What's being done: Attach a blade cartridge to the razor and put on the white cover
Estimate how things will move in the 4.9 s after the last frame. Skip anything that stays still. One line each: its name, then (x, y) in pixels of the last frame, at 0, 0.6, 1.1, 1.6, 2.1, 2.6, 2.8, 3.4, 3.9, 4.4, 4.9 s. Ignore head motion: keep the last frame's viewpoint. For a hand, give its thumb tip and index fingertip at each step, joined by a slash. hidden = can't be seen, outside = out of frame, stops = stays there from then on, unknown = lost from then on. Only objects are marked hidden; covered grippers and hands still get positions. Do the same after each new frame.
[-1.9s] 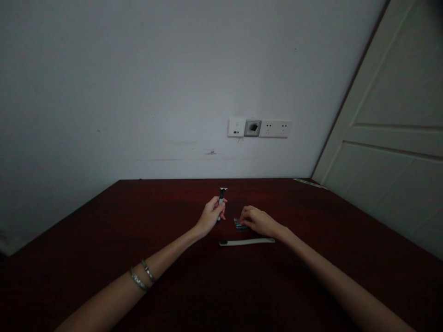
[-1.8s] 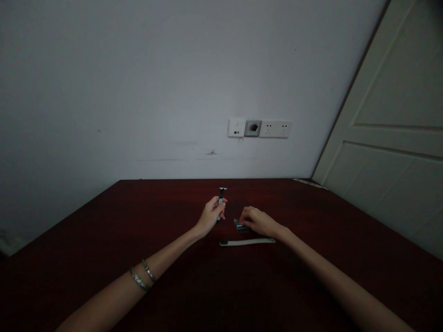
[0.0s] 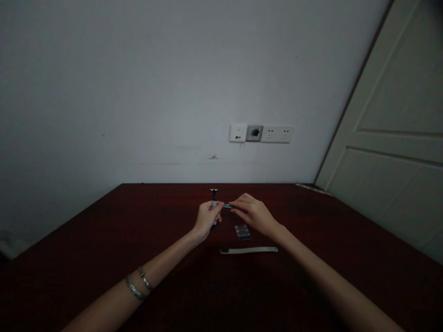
razor with black and silver handle: (214, 205) (214, 203) (223, 205) (229, 210) (228, 211) (229, 212) (229, 213) (230, 214) (229, 214) (227, 211) (225, 207)
black and teal blade cartridge: (228, 206) (228, 202) (232, 195) (231, 195) (229, 197) (231, 198) (231, 199) (231, 200) (230, 201) (231, 198) (230, 191)
left hand: (225, 202)/(223, 206) (220, 198)/(223, 203) (227, 208)/(228, 207) (234, 216)/(230, 215) (234, 217)/(231, 216) (235, 218)/(231, 217) (235, 219)/(232, 218) (235, 220)/(232, 219) (234, 219)/(231, 218) (232, 215)/(229, 215) (229, 208)/(230, 207)
right hand: (234, 211)/(228, 205) (234, 204)/(230, 204) (238, 194)/(236, 196) (236, 195)/(232, 195) (235, 197)/(231, 196) (236, 198)/(232, 200) (236, 199)/(233, 201) (236, 200)/(232, 204) (235, 201)/(231, 206) (236, 198)/(231, 201) (240, 192)/(235, 190)

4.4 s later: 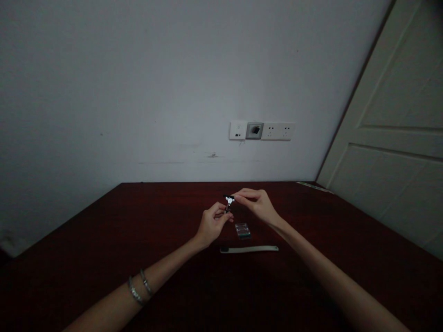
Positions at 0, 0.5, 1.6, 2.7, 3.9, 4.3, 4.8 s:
razor with black and silver handle: (227, 209) (224, 205) (226, 215) (225, 225) stops
black and teal blade cartridge: (230, 196) (230, 190) (224, 200) (219, 211) stops
black and teal blade cartridge: hidden hidden (215, 222) (215, 222) (227, 229) (227, 231) (243, 226)
left hand: (232, 214)/(229, 214) (229, 206)/(230, 206) (216, 213)/(215, 214) (211, 224)/(209, 223) (220, 229)/(221, 234) (220, 230)/(222, 234) (219, 218)/(217, 222)
right hand: (236, 197)/(231, 200) (240, 190)/(234, 189) (226, 225)/(232, 229) (233, 218)/(240, 224) (227, 225)/(227, 227) (229, 228)/(228, 230) (245, 223)/(244, 225)

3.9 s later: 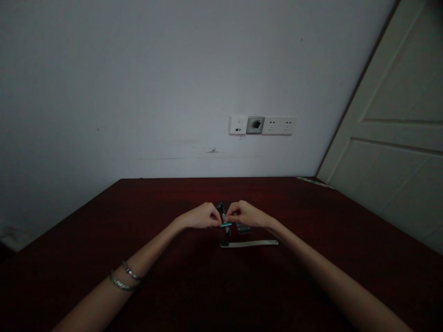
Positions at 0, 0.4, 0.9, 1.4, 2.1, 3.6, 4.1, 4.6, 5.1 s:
razor with black and silver handle: (225, 219) (225, 219) (225, 219) (225, 219) (225, 219) hidden (292, 213) (298, 216) (298, 216)
black and teal blade cartridge: (219, 206) (219, 206) (219, 206) (219, 206) (219, 206) hidden (286, 202) stops
black and teal blade cartridge: (226, 224) (227, 226) (242, 221) (243, 226) (242, 225) (246, 226) stops
left hand: (219, 225)/(221, 229) (219, 225)/(222, 229) (218, 214)/(217, 217) (216, 213)/(213, 218) (217, 213)/(213, 218) (245, 239)/(246, 242) (236, 230)/(239, 230) (228, 218)/(229, 218) (225, 207)/(225, 209)
right hand: (227, 220)/(226, 222) (228, 224)/(227, 226) (245, 218)/(243, 220) stops

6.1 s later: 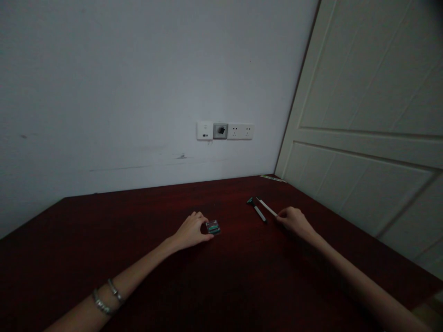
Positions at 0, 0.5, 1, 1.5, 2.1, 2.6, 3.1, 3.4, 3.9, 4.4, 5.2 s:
black and teal blade cartridge: (213, 228) (228, 222) (246, 232) (254, 218) hidden hidden hidden hidden hidden hidden hidden
clear plastic cartridge case: (213, 228) (229, 222) (245, 231) (253, 218) (276, 205) stops
left hand: (213, 236)/(209, 225) (228, 232)/(223, 219) (246, 244)/(239, 226) (249, 234)/(238, 211) (228, 226)/(221, 210) (224, 230)/(220, 214) (200, 222)/(198, 212) (183, 219)/(183, 214) (185, 225)/(182, 213) unknown
right hand: (278, 218)/(277, 221) (275, 216)/(276, 219) (264, 243)/(247, 216) (264, 228)/(251, 211) (286, 211)/(273, 204) (284, 209)/(275, 201) (265, 197)/(257, 189) (231, 205)/(224, 199) (217, 215)/(215, 210) stops

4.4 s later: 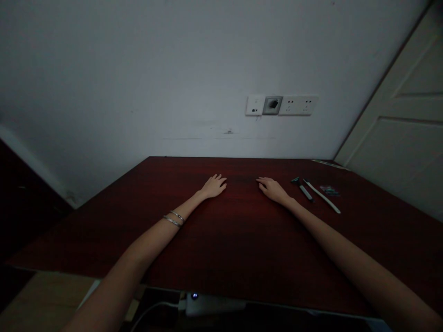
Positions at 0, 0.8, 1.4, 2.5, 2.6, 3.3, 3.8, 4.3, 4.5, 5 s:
razor with black and silver handle: (304, 190) (304, 190) (304, 190) (280, 173) (276, 172) (255, 182) (255, 185) (252, 172) (246, 172) (227, 184)
black and teal blade cartridge: (295, 180) (295, 180) (295, 180) (275, 159) (270, 157) (245, 169) (247, 169) (250, 157) (243, 157) (228, 174)
right hand: (259, 185)/(256, 180) (260, 185)/(257, 181) (309, 177)/(307, 174) (278, 169)/(277, 170) (273, 168)/(273, 169) (253, 175)/(252, 179) (251, 176)/(250, 181) (253, 164)/(246, 168) (246, 164)/(239, 168) (311, 184)/(310, 184)

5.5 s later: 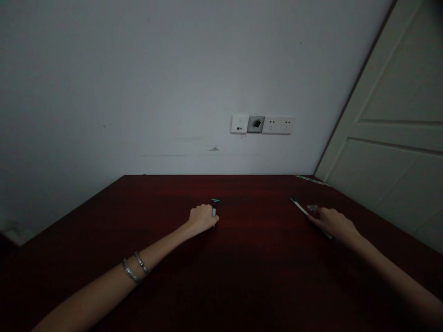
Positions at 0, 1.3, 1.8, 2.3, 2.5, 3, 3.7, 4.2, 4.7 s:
razor with black and silver handle: (214, 213) (225, 216) stops
black and teal blade cartridge: (215, 200) (224, 202) stops
clear plastic cartridge case: (313, 208) (313, 208) (313, 208) (313, 208) (313, 208) (318, 209) (246, 213) stops
white toothbrush with dark bristles: (309, 216) (238, 226) stops
left hand: (217, 218)/(211, 220) (226, 217)/(219, 219) (228, 216)/(221, 219) (229, 200)/(222, 211) (231, 200)/(225, 208) (224, 197)/(220, 205) (229, 212)/(220, 216) (225, 213)/(221, 214) (225, 208)/(218, 214)
right hand: (308, 217)/(316, 222) (237, 224)/(241, 228) (233, 222)/(237, 224) (291, 202)/(290, 196) (313, 210)/(308, 196) (316, 215)/(311, 202) (246, 225)/(241, 205) (241, 225)/(238, 204) (242, 223)/(239, 202)

